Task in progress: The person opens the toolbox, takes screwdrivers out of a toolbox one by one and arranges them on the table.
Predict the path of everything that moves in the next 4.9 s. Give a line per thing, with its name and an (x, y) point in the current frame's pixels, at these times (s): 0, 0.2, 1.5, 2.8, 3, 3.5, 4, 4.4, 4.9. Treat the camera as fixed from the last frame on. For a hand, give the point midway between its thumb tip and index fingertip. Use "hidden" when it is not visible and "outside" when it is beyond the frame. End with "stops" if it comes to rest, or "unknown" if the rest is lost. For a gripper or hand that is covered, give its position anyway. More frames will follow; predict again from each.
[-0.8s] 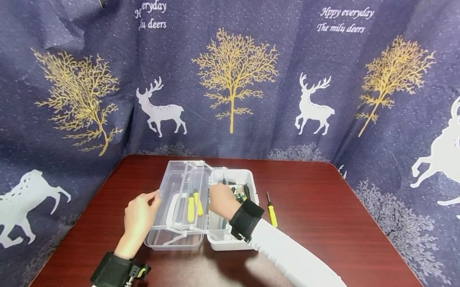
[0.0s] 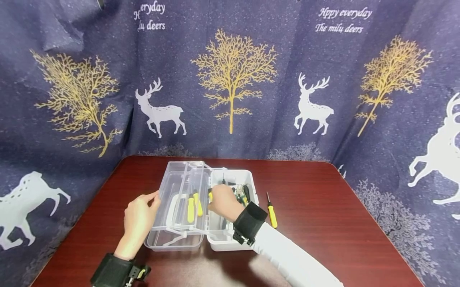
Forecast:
yellow-handled screwdriver: (211, 195) (211, 194) (221, 191) (258, 190) (264, 190) (276, 190) (282, 190) (283, 191) (284, 194)
right hand: (211, 206) (211, 206) (225, 201) (259, 202) (265, 201) (277, 201) (285, 200) (286, 200) (287, 204)

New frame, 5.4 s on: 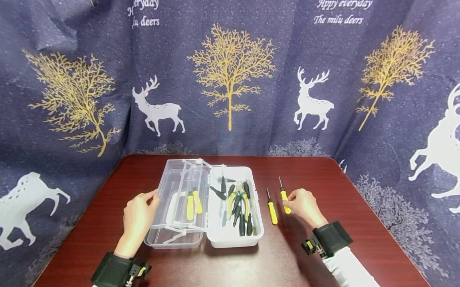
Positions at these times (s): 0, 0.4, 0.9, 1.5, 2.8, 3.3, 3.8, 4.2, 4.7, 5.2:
yellow-handled screwdriver: (284, 196) (283, 201) (281, 204) stops
right hand: (287, 206) (286, 210) (286, 213) (285, 215) (284, 217) (284, 217) (284, 218) (284, 217) (284, 210) (281, 203)

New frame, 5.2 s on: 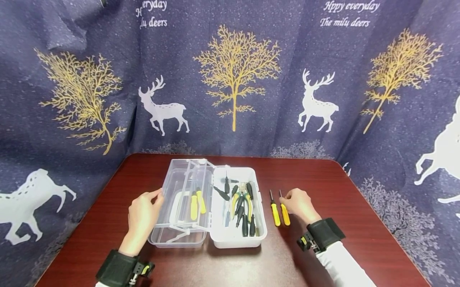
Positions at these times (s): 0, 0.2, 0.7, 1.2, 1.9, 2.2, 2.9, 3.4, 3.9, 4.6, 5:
right hand: (284, 205) (282, 200) (268, 194) (256, 190) (236, 188) (227, 190) (223, 192) (221, 193) stops

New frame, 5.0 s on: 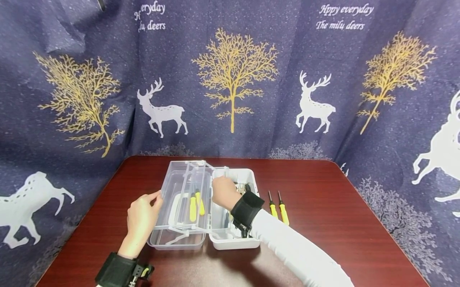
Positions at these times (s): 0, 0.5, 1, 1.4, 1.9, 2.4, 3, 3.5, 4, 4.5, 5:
black-handled screwdriver: hidden hidden hidden hidden (218, 186) (228, 186) (247, 186) (261, 186) (273, 186) (282, 187) (290, 189)
right hand: (217, 194) (217, 195) (215, 196) (216, 195) (220, 193) (232, 192) (249, 191) (263, 192) (275, 193) (284, 194) (294, 196)

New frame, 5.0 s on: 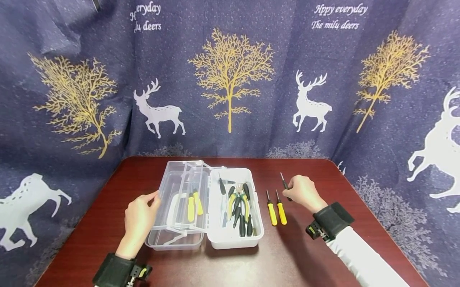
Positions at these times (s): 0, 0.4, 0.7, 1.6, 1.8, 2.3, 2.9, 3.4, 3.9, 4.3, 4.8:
black-handled screwdriver: (286, 187) (291, 188) (295, 188) (292, 196) (291, 200) (288, 205) (289, 208) stops
right hand: (290, 194) (294, 196) (297, 196) (295, 204) (295, 207) (292, 212) (292, 216) stops

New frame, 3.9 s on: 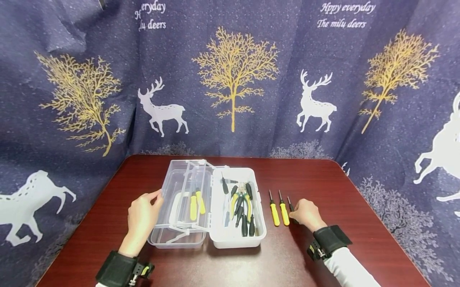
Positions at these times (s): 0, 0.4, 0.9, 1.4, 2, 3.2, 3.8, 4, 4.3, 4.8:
right hand: (295, 218) (295, 218) (295, 218) (297, 216) (293, 209) (260, 193) (246, 188) (241, 188) (232, 187) (223, 185)

